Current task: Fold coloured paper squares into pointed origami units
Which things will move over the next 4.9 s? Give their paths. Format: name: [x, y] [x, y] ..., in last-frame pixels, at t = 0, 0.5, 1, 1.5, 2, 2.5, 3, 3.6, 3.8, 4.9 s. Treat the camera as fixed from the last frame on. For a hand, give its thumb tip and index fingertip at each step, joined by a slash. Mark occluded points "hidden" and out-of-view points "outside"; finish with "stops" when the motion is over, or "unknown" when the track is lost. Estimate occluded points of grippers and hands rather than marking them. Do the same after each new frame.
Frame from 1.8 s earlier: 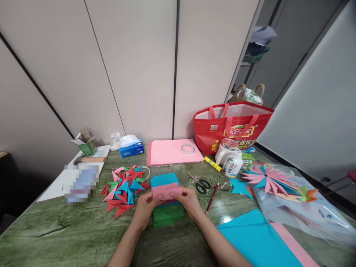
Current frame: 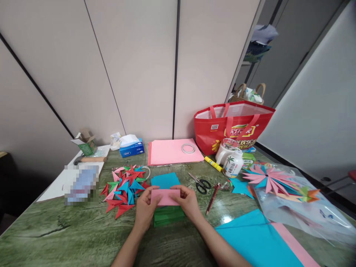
left hand: [161, 196]/[159, 188] [164, 198]/[160, 188] [164, 198]/[161, 190] [166, 199]/[163, 190] [170, 202]/[169, 199] [167, 200]/[165, 199] [162, 197]/[164, 197] [168, 207]/[172, 196] [167, 204]/[170, 194] [163, 197]/[161, 185]
right hand: [171, 196]/[170, 191] [170, 196]/[169, 191] [170, 196]/[169, 192] [170, 195]/[169, 198] [172, 193]/[171, 198] [173, 192]/[172, 196] [173, 192]/[173, 197] [172, 195]/[172, 199] [173, 193]/[173, 191] [172, 195]/[172, 191]

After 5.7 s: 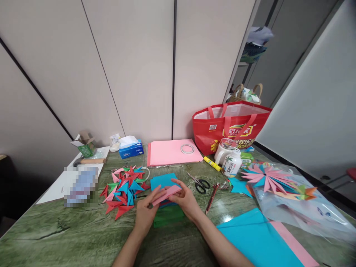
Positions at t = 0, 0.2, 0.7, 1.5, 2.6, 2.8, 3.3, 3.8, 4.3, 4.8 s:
left hand: [161, 201]/[161, 185] [160, 201]/[167, 196] [157, 204]/[170, 197] [172, 209]/[169, 189] [161, 194]/[150, 179] [166, 199]/[158, 182] [163, 196]/[160, 182] [158, 194]/[156, 181] [158, 209]/[168, 193] [164, 207]/[170, 197]
right hand: [171, 199]/[172, 181] [171, 200]/[172, 181] [172, 195]/[171, 178] [174, 191]/[171, 185] [171, 195]/[171, 192] [169, 199]/[167, 199] [165, 206]/[171, 207] [174, 190]/[174, 190] [175, 192]/[171, 190] [177, 191]/[173, 187]

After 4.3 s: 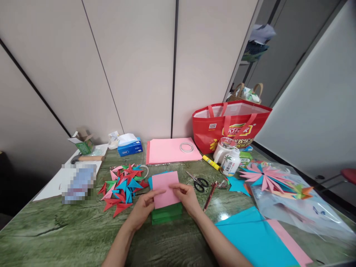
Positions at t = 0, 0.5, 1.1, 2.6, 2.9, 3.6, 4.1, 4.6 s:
left hand: [157, 207]/[166, 191] [163, 205]/[169, 195] [163, 197]/[158, 184] [163, 195]/[162, 190] [164, 196]/[164, 193] [161, 194]/[160, 189] [164, 197]/[163, 191] [159, 192]/[162, 192]
right hand: [174, 190]/[169, 188] [175, 189]/[171, 185] [169, 196]/[167, 188] [165, 199]/[177, 180] [166, 198]/[175, 180] [165, 204]/[167, 189] [164, 203]/[165, 194] [164, 200]/[167, 190]

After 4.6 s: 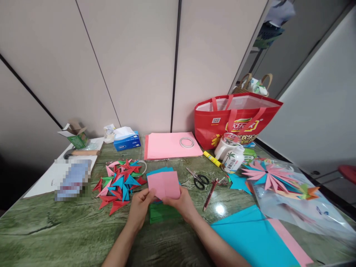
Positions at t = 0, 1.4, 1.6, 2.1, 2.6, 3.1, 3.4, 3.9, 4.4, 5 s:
pink paper square: [164, 185] [164, 182] [165, 182] [165, 182] [166, 182] [165, 182] [163, 182] [163, 182] [168, 191] [164, 190]
left hand: [157, 191]/[160, 191] [161, 196]/[162, 184] [162, 196]/[162, 184] [166, 198]/[162, 184] unknown
right hand: [163, 199]/[166, 188] [167, 192]/[169, 193] [168, 191]/[171, 192] [168, 190]/[172, 190] [169, 190]/[172, 191] [167, 192]/[170, 192] [167, 196]/[168, 189] [171, 190]/[175, 182] [174, 187]/[173, 182] [170, 193]/[165, 187]

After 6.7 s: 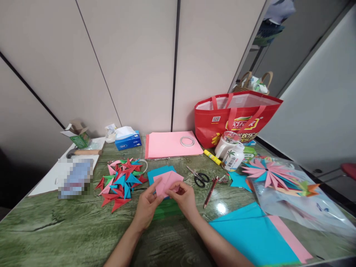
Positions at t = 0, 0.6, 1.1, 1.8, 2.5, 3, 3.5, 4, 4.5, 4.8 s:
pink paper square: [167, 184] [168, 184] [165, 182] [163, 182] [165, 185] [162, 186] [162, 188] stops
left hand: [166, 196]/[162, 177] [165, 196]/[162, 177] [163, 195]/[162, 180] [160, 194]/[159, 179] [157, 190]/[154, 176] [157, 189]/[156, 180] [160, 192]/[159, 179] [160, 193]/[160, 181] [163, 196]/[161, 182] [163, 196]/[160, 182]
right hand: [166, 191]/[170, 191] [166, 192]/[169, 191] [166, 195]/[166, 188] [178, 184]/[174, 183] [171, 189]/[170, 188] [169, 189]/[170, 187] [178, 196]/[165, 188] [167, 206]/[166, 191] [168, 211]/[165, 197] [167, 209]/[166, 197]

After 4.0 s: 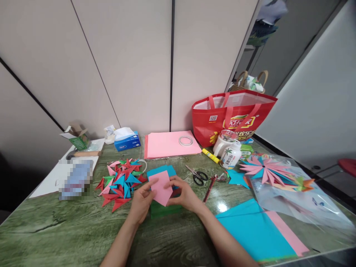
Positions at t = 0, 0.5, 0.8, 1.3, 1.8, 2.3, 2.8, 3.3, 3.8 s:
left hand: [159, 192]/[159, 180] [162, 195]/[159, 181] [162, 195]/[159, 181] [160, 193]/[157, 180] [159, 191]/[159, 180] [164, 195]/[159, 178] [165, 196]/[162, 180] stops
right hand: [165, 205]/[165, 190] [166, 209]/[164, 196] [166, 208]/[165, 196] [167, 202]/[165, 195] [168, 187]/[170, 189] [168, 188]/[168, 187] stops

